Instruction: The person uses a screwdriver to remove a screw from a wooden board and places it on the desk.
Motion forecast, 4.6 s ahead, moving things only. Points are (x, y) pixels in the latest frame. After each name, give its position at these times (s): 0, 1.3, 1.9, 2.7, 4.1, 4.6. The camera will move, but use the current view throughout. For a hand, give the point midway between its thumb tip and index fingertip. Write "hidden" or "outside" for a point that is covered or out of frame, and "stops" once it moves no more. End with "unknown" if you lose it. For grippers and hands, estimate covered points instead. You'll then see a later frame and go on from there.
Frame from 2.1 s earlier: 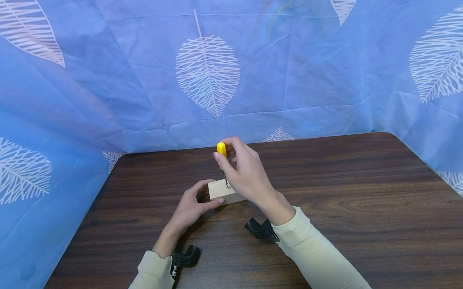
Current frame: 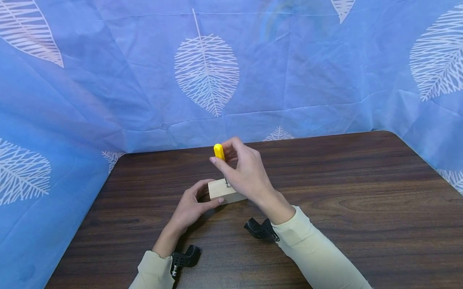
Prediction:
yellow-handled screwdriver: (222, 164) (241, 155) (313, 196) (317, 202) stops
small metal screw: (227, 185) (225, 185) (225, 185) (225, 185) (276, 193) (274, 195)
right hand: (220, 156) (245, 142) (314, 181) (293, 174) (281, 191) (281, 198)

